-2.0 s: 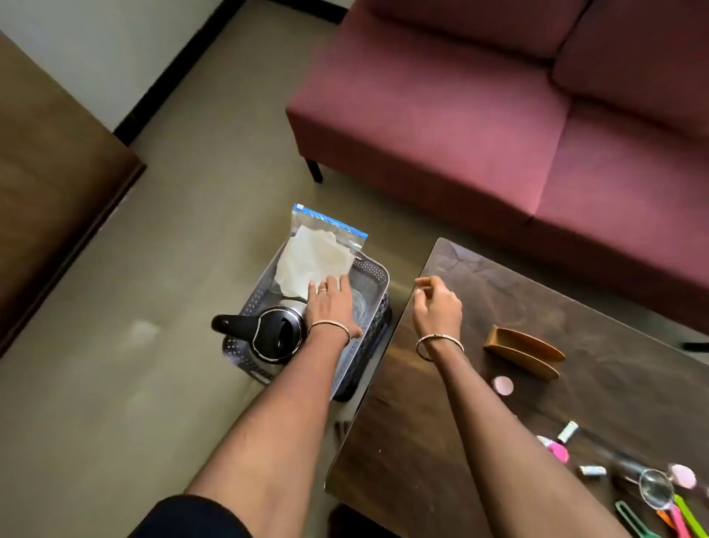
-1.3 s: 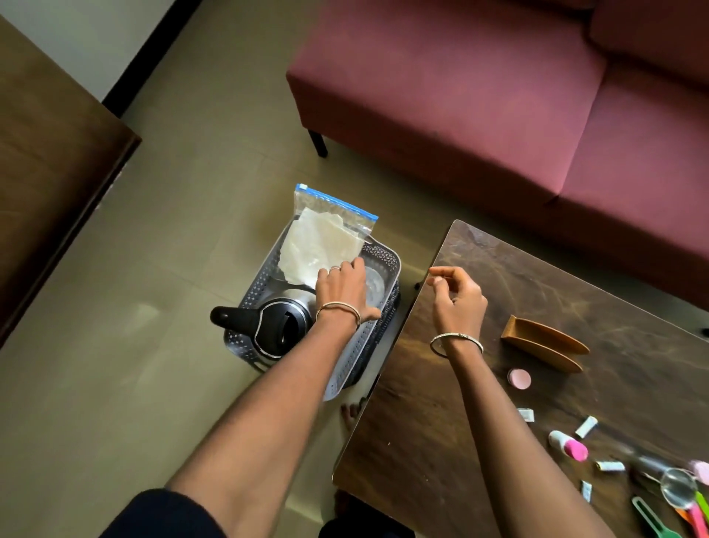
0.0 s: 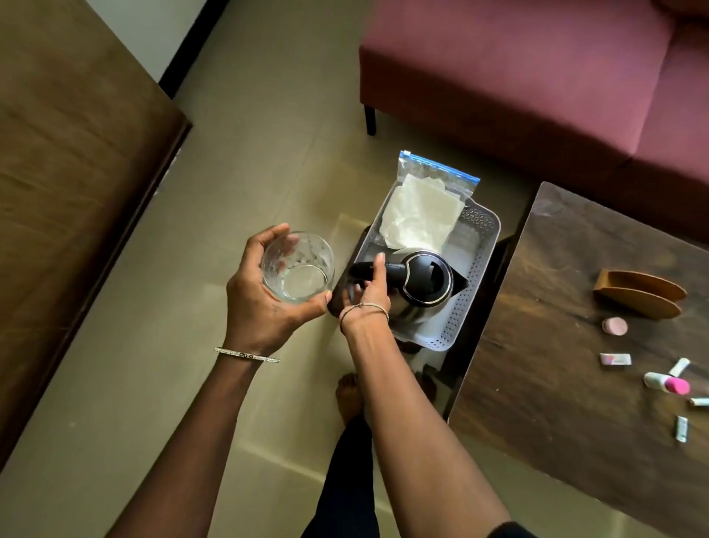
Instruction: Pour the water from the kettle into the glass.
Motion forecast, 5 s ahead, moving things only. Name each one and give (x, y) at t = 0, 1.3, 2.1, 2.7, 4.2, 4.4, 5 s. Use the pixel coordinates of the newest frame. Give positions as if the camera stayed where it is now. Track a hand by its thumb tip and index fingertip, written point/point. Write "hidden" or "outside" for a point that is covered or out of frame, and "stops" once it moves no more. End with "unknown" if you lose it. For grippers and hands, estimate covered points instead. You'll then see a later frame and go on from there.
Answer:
clear drinking glass: (298, 267) (385, 243) (488, 259) (490, 265) (541, 303) (546, 309) (544, 311)
steel kettle with black handle: (420, 284) (558, 261) outside outside outside outside outside
left hand: (332, 294)/(290, 229) (408, 286)/(380, 209) (516, 306)/(491, 208) (516, 315)/(496, 217) (578, 373)/(539, 238) (591, 384)/(544, 242) (590, 381)/(545, 240)
right hand: (373, 251)/(358, 265) (655, 201)/(666, 257) outside outside unknown

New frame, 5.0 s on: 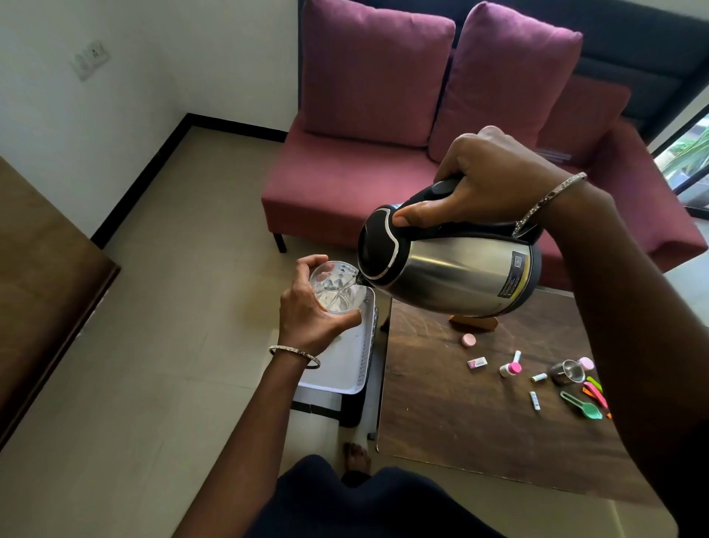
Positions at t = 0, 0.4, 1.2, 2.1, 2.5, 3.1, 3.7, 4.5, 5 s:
steel kettle with black handle: (449, 261) (449, 260) (445, 261) (450, 263) (452, 261) (447, 260) (450, 259) (459, 256) (467, 255)
right hand: (395, 217)/(445, 215) (399, 215)/(447, 216) (392, 217)/(451, 219) (400, 223)/(451, 222) (397, 225)/(448, 220) (395, 230)/(444, 223) (398, 229)/(447, 223) (408, 225)/(452, 219) (412, 229)/(462, 218)

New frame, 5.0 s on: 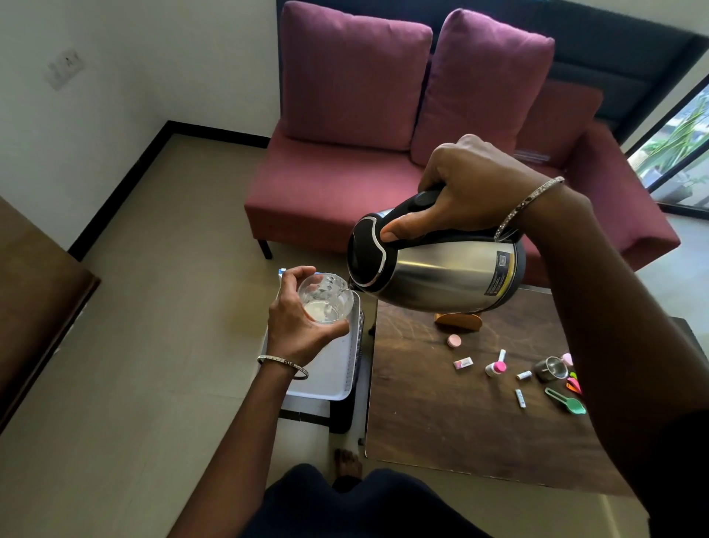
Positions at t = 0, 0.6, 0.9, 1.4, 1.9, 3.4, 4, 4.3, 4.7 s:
clear drinking glass: (325, 298) (330, 299) (331, 298) (330, 297) (329, 297) (331, 300) (329, 301) (325, 299) (294, 307)
steel kettle with black handle: (435, 261) (439, 259) (440, 260) (440, 258) (441, 258) (444, 262) (438, 261) (431, 266) (389, 287)
left hand: (349, 323)/(316, 272) (354, 322)/(319, 272) (355, 323)/(322, 272) (353, 320)/(320, 271) (352, 321)/(320, 272) (355, 322)/(320, 271) (354, 324)/(320, 272) (349, 324)/(315, 272) (322, 331)/(285, 281)
right hand: (379, 236)/(431, 224) (389, 231)/(434, 223) (390, 235)/(431, 223) (387, 230)/(430, 220) (385, 233)/(430, 220) (380, 244)/(432, 216) (371, 247)/(427, 210) (380, 234)/(433, 223) (390, 241)/(427, 258)

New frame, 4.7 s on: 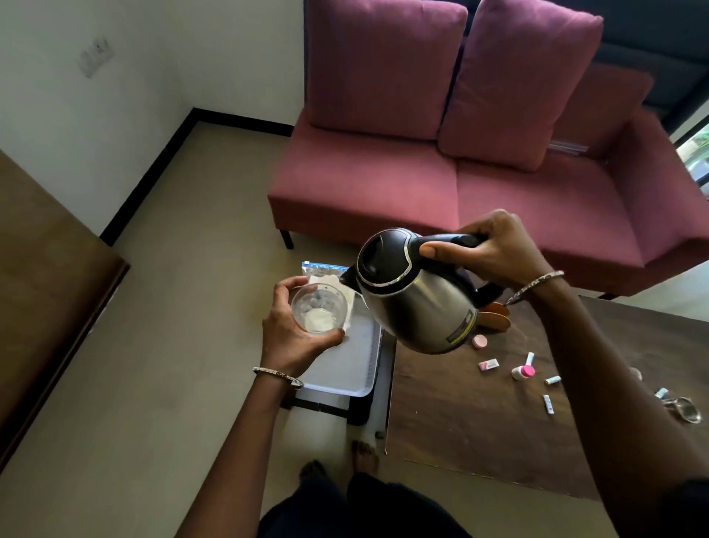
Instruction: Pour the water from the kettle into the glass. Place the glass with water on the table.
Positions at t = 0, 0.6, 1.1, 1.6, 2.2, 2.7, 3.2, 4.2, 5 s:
clear drinking glass: (319, 310) (251, 342) (234, 338) (225, 352) (308, 365) (552, 414) outside (663, 324) (606, 330)
steel kettle with black handle: (417, 292) (350, 333) (334, 339) (319, 350) stops
left hand: (347, 335)/(310, 283) (279, 363)/(247, 320) (259, 362)/(229, 319) (252, 376)/(221, 333) (328, 392)/(301, 338) (575, 451)/(539, 374) outside (667, 346)/(648, 313) (607, 347)/(592, 320)
right hand: (424, 248)/(461, 265) (354, 315)/(357, 347) (318, 328)/(322, 338) (278, 347)/(282, 365) (341, 394)/(326, 357) (520, 445)/(528, 386) outside (639, 342)/(648, 320) (591, 345)/(595, 325)

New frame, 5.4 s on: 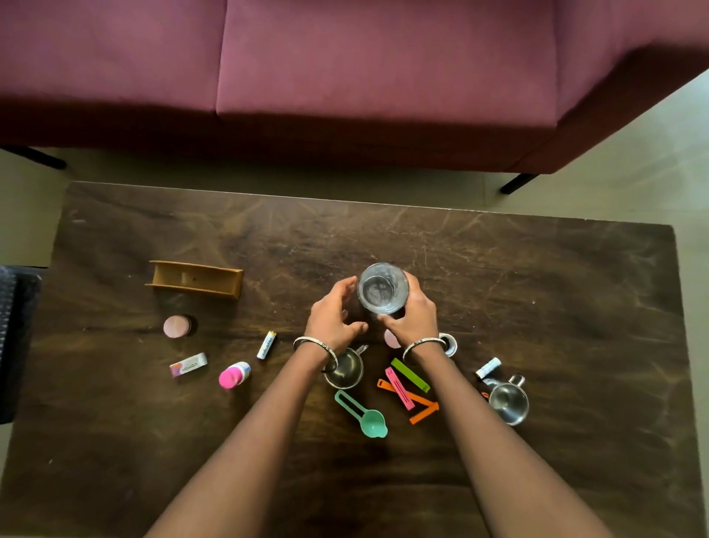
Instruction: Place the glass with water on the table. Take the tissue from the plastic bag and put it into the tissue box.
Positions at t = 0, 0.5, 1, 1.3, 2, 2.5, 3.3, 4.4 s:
left hand: (365, 328)/(355, 279) (303, 390)/(306, 372) outside outside outside outside outside unknown
right hand: (379, 316)/(395, 275) (381, 370)/(377, 364) (137, 457)/(140, 450) outside outside outside outside unknown

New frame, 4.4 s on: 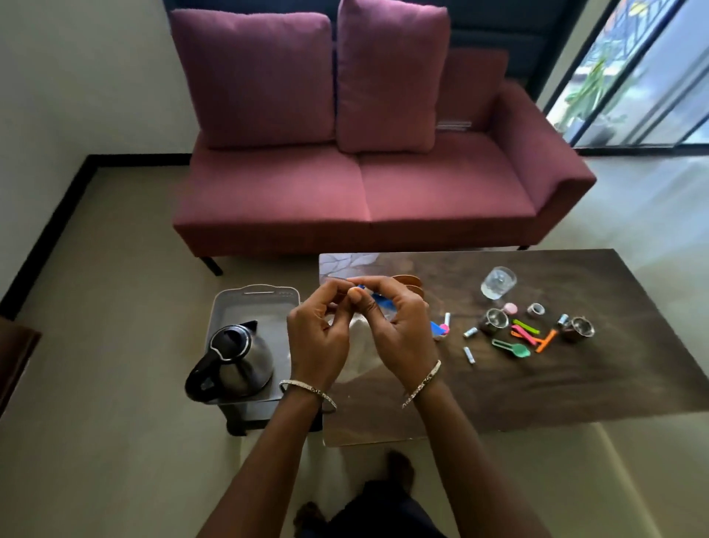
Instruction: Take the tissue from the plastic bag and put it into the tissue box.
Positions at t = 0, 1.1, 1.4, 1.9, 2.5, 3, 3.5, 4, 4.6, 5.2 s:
blue-zip plastic bag of tissues: (366, 333) (489, 284) (481, 275) (464, 256) (450, 251) (446, 249) (445, 254) (446, 259) (449, 256) (438, 249)
left hand: (356, 292)/(361, 293) (473, 231)/(483, 235) (476, 223)/(482, 228) (480, 223)/(471, 238) (457, 226)/(462, 226) (458, 221)/(459, 221) (454, 235)/(459, 231) (460, 244)/(462, 238) (468, 234)/(466, 233) (488, 228)/(483, 235)
right hand: (354, 292)/(351, 281) (553, 240)/(555, 243) (538, 236)/(531, 228) (487, 248)/(486, 243) (472, 235)/(463, 236) (468, 231)/(458, 234) (464, 243)/(463, 240) (472, 247)/(468, 244) (478, 240)/(475, 242) (473, 245)/(465, 231)

